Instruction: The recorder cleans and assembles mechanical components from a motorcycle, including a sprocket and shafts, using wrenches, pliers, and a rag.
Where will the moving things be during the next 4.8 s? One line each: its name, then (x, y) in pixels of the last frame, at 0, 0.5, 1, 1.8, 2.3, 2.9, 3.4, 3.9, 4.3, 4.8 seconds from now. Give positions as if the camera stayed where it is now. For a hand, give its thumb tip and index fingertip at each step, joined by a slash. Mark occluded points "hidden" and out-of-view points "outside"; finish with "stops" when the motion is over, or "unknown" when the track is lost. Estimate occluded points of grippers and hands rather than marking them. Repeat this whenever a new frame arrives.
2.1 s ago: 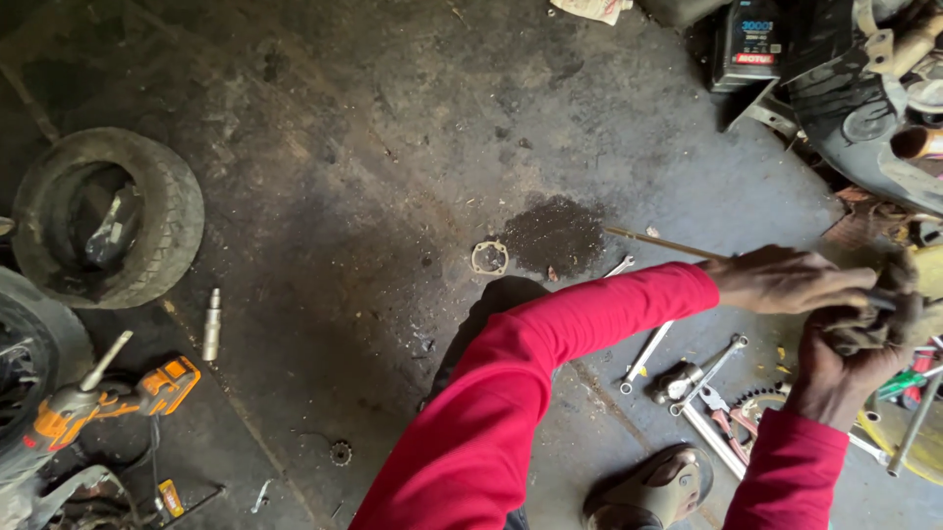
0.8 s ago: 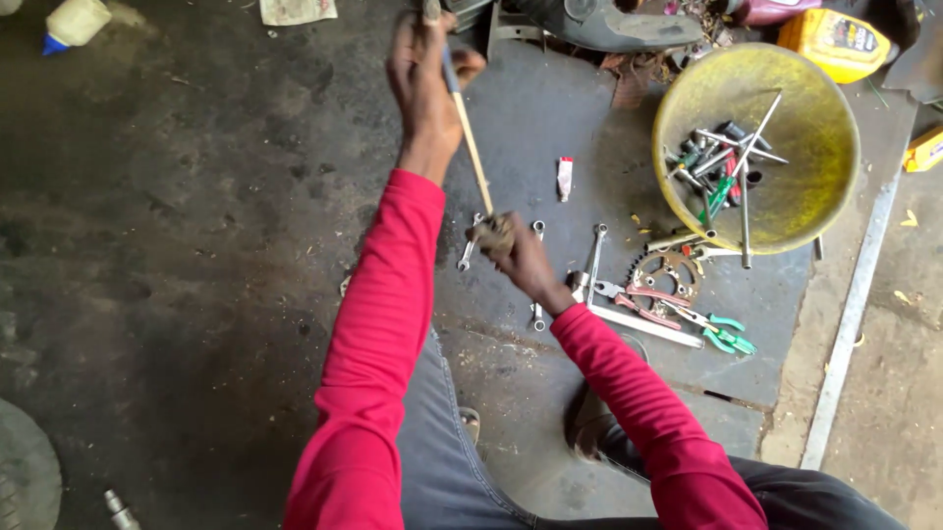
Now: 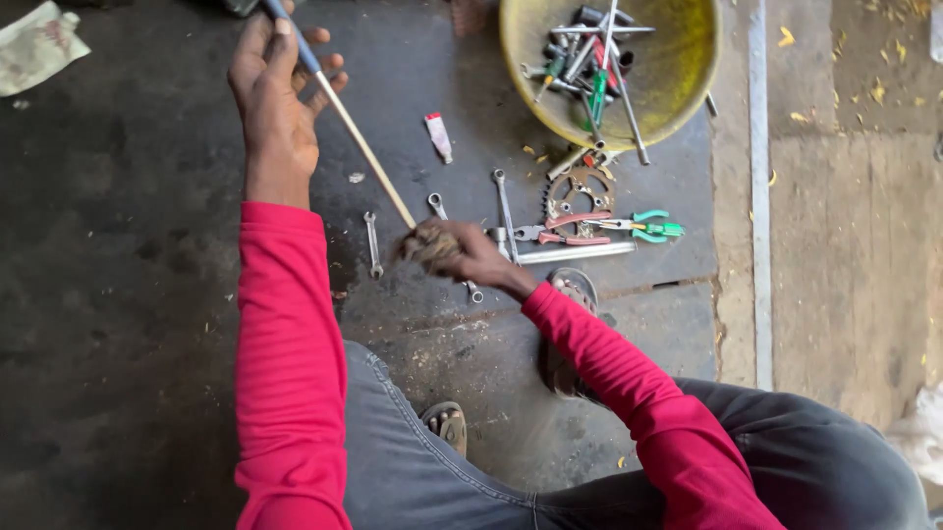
dirty brown rag: (429, 246) (668, 90) (658, 127) (733, 74) (849, 50) (698, 29) (637, 84) (450, 252) (455, 241) (453, 198)
blue T-handle socket wrench: (342, 112) (518, 62) (535, 39) (577, 68) (554, 66) (552, 69) (528, 71) (560, 61) stops
silver T-handle socket wrench: (625, 91) (625, 91) (643, 65) (677, 45) (795, 30) (605, 57) (622, 47) stops
silver ring spanner: (455, 247) (455, 247) (455, 247) (455, 247) (455, 247) (455, 247) (453, 238) (452, 232) (449, 227) (449, 172)
left hand: (277, 20)/(286, 5) (414, 19)/(420, 20) (537, 47)/(487, 34) (544, 57)/(528, 90) (502, 47)/(508, 75) (520, 97)/(507, 75) (497, 65)/(482, 57) (425, 89)/(404, 89) (410, 159)/(388, 157) (441, 158)/(423, 159)
right hand: (436, 266)/(417, 233) (655, 107)/(663, 84) (659, 127)/(667, 113) (721, 87)/(730, 71) (837, 60)/(827, 44) (698, 38)/(710, 15) (615, 102)/(638, 76) (458, 255)/(466, 235) (446, 242)/(459, 222) (444, 202)/(458, 190)

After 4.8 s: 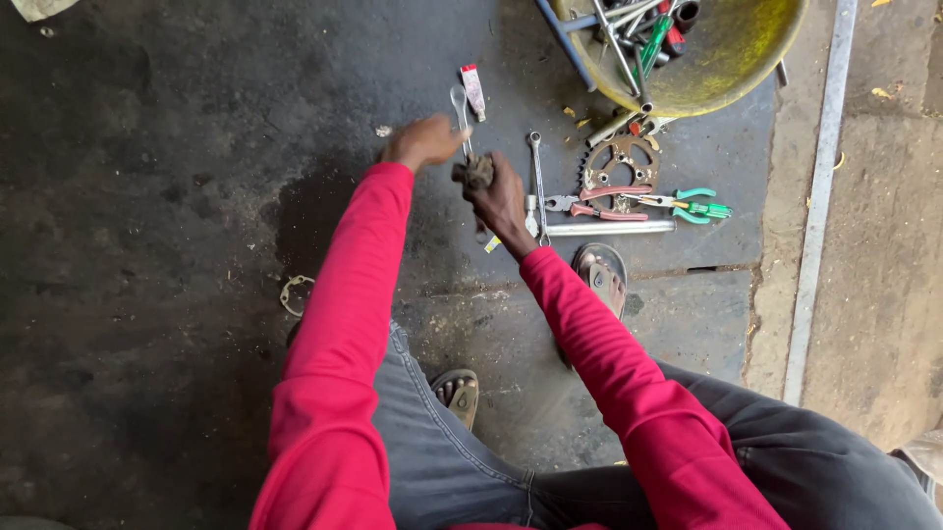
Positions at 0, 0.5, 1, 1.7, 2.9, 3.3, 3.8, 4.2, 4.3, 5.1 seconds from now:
dirty brown rag: (474, 175) (560, 64) (577, 84) (484, 174) (497, 166) (607, 132) (675, 96) (603, 97) (577, 111) (516, 123)
silver ring spanner: (469, 150) (539, 142) (652, 129) (456, 92) (531, 67) (663, 54) hidden hidden hidden outside
small open-ended spanner: (400, 217) (400, 217) (400, 217) (400, 217) (400, 217) (400, 217) (400, 217) (387, 199) (401, 194) (538, 88)
left hand: (463, 131)/(444, 131) (522, 89)/(518, 97) (574, 111)/(562, 118) outside outside/(477, 40) (448, 61)/(427, 56) (365, 185)/(342, 175) (388, 185)/(376, 182) (403, 194)/(389, 185) (524, 88)/(527, 74)
right hand: (465, 179)/(481, 167) (572, 88)/(569, 74) (587, 73)/(568, 69) (484, 185)/(476, 176) (498, 206)/(509, 142) (599, 149)/(599, 136) (664, 93)/(665, 82) (585, 113)/(599, 100) (564, 128)/(585, 107) (508, 152)/(508, 133)

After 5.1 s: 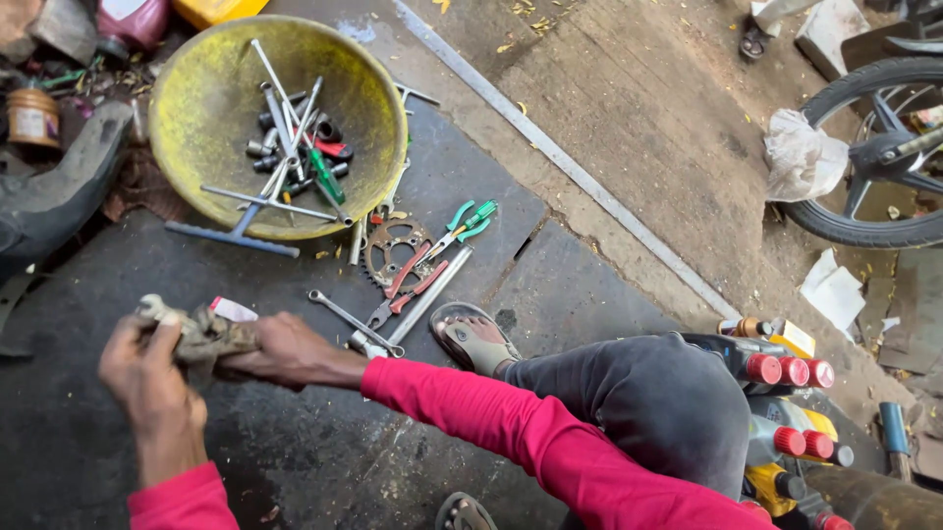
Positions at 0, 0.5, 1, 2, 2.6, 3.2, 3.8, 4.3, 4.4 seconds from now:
dirty brown rag: (209, 339) (248, 324) (275, 284) (246, 277) (242, 331) (300, 267) (226, 339) (248, 206) (268, 197)
small open-ended spanner: (177, 319) (162, 336) (193, 311) (234, 278) (198, 277) (231, 197) (259, 129) stops
small white tube with red end: (233, 311) (233, 311) (233, 311) (233, 311) (233, 311) (233, 311) (220, 305) (201, 189) (196, 181)
left hand: (182, 317)/(172, 309) (134, 320)/(147, 307) (280, 319)/(280, 308) (214, 286)/(231, 299) (171, 293)/(195, 298) (113, 319)/(135, 311) (77, 326)/(87, 324) (99, 313)/(106, 314) (99, 310)/(106, 313)
right hand: (223, 364)/(215, 348) (246, 316)/(220, 309) (272, 271)/(261, 271) (246, 292)/(241, 276) (231, 357)/(221, 317) (305, 286)/(311, 256) (254, 328)/(240, 320) (262, 222)/(247, 199) (273, 209)/(267, 188)

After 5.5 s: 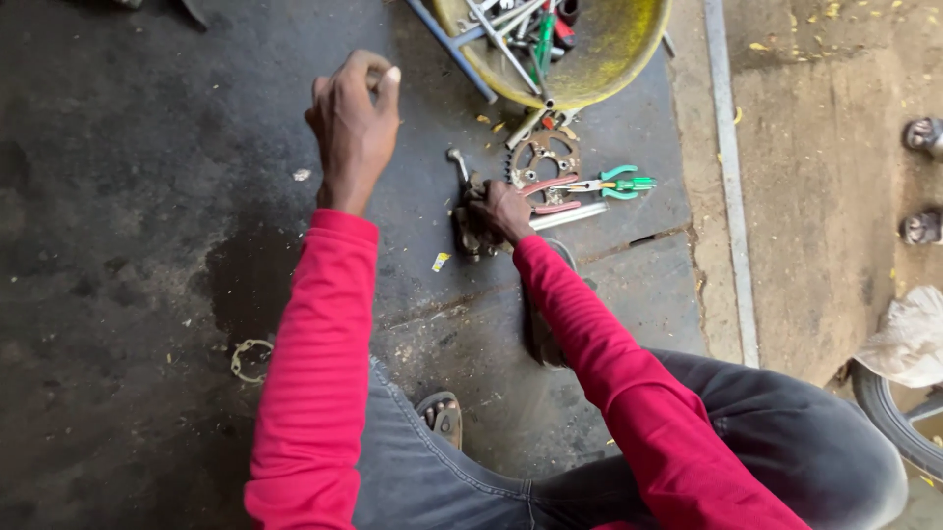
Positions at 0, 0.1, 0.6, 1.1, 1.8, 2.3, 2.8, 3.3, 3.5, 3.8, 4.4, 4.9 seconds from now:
dirty brown rag: (471, 221) (470, 226) (457, 148) (524, 124) (531, 96) (521, 92) (434, 114) (491, 228) (483, 181) (445, 248) (496, 196) (509, 162)
silver offset ring spanner: (467, 184) (465, 185) (454, 98) (560, 108) (547, 133) (495, 127) (474, 123) (453, 118) (461, 125) (459, 125) (418, 129) (378, 158)
left hand: (397, 78)/(387, 76) (402, 91)/(389, 88) (436, 93)/(438, 97) (507, 103)/(507, 118) (506, 113)/(495, 139) (463, 90)/(465, 110) (415, 82)/(434, 72) (402, 46)/(395, 51) (423, 64)/(429, 73) (429, 60)/(440, 63) (357, 53)/(357, 56) (275, 98)/(281, 105)
right hand: (470, 202)/(486, 196) (469, 204)/(485, 199) (458, 158)/(469, 121) (524, 108)/(533, 76) (524, 92)/(533, 71) (498, 114)/(522, 67) (428, 143)/(440, 93) (502, 193)/(501, 177) (440, 206)/(446, 180) (443, 193)/(432, 193) (503, 202)/(510, 191) (549, 138)/(539, 144)

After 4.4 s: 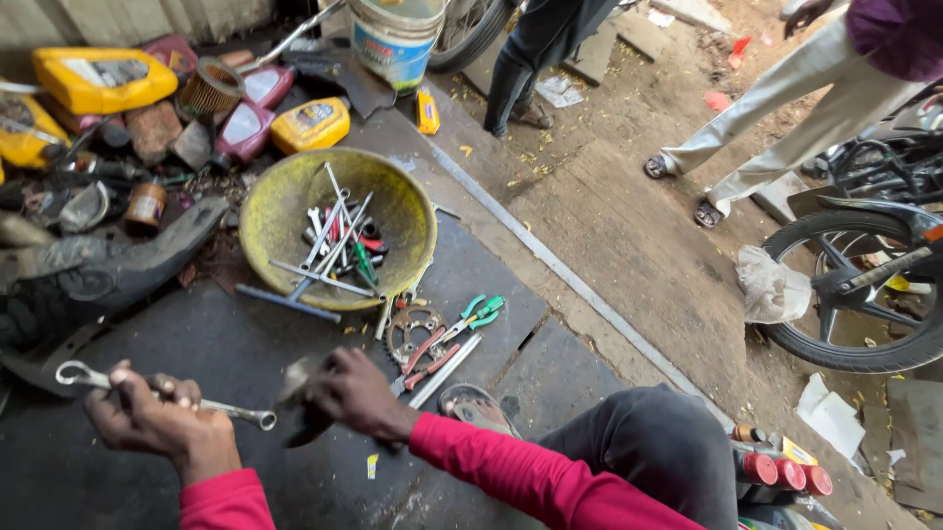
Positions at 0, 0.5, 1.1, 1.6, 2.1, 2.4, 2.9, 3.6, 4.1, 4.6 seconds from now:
dirty brown rag: (302, 397) (299, 368) (267, 368) (248, 417) (235, 435) (229, 424) (245, 473) (227, 451) (230, 397) (236, 415)
silver offset ring spanner: (169, 396) (177, 422) (185, 405) (188, 390) (175, 410) (176, 407) (174, 411) (173, 416) (197, 372) (195, 367)
left hand: (117, 373)/(118, 375) (53, 447)/(63, 449) (101, 463)/(118, 466) (44, 436)/(73, 444) (61, 399)/(92, 414) (81, 388)/(88, 403) (81, 387)/(94, 389) (94, 375)/(109, 384) (161, 360)/(186, 358) (166, 351)/(166, 373)
right hand: (308, 398)/(313, 387) (315, 335)/(314, 343) (304, 343)/(276, 333) (255, 404)/(248, 392) (249, 416)/(242, 418) (243, 420)/(249, 408) (232, 439)/(236, 432) (220, 432)/(220, 428) (226, 384)/(220, 378) (232, 385)/(235, 384)

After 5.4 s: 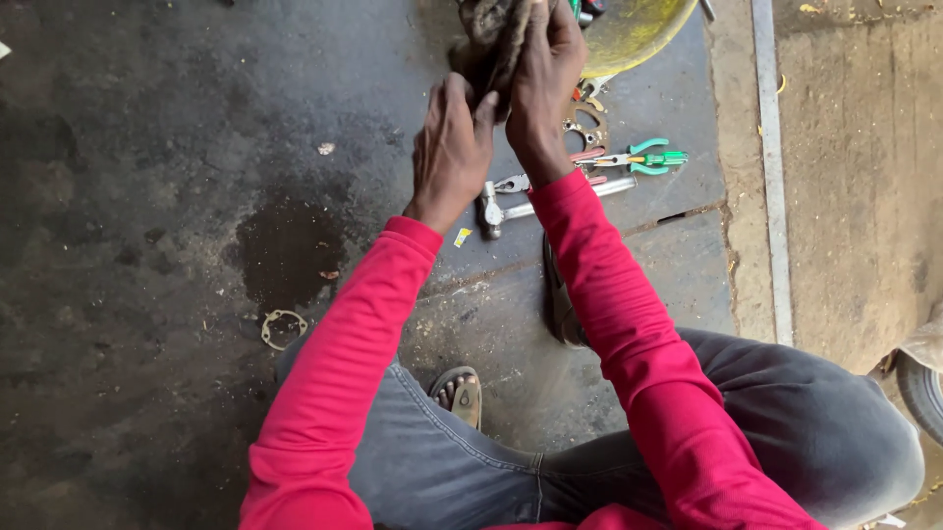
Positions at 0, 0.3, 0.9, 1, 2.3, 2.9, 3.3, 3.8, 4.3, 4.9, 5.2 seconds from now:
dirty brown rag: (495, 41) (536, 49) (523, 64) (529, 76) (561, 38) (534, 30) (526, 19) (466, 65) (443, 55) (414, 116) (429, 128)
silver offset ring spanner: (491, 39) (513, 40) (478, 74) (487, 73) (469, 31) (470, 49) (466, 51) (488, 7) outside (340, 24) (349, 45)
left hand: (493, 92)/(469, 98) (479, 84)/(483, 107) (446, 84)/(430, 109) (454, 85)/(432, 104) (441, 57)/(422, 69) (455, 82)/(430, 84) (460, 78)/(437, 75) (453, 71)/(436, 55) (411, 14)/(430, 28) (344, 15)/(341, 3) (317, 8)/(325, 14)
right hand: outside/(520, 11) outside (539, 15)/(537, 17) (537, 20)/(533, 29) (611, 22)/outside outside (525, 9)/outside (482, 48)/(483, 8) (438, 68)/(444, 23) (416, 150)/(412, 105) (422, 140)/(434, 103)

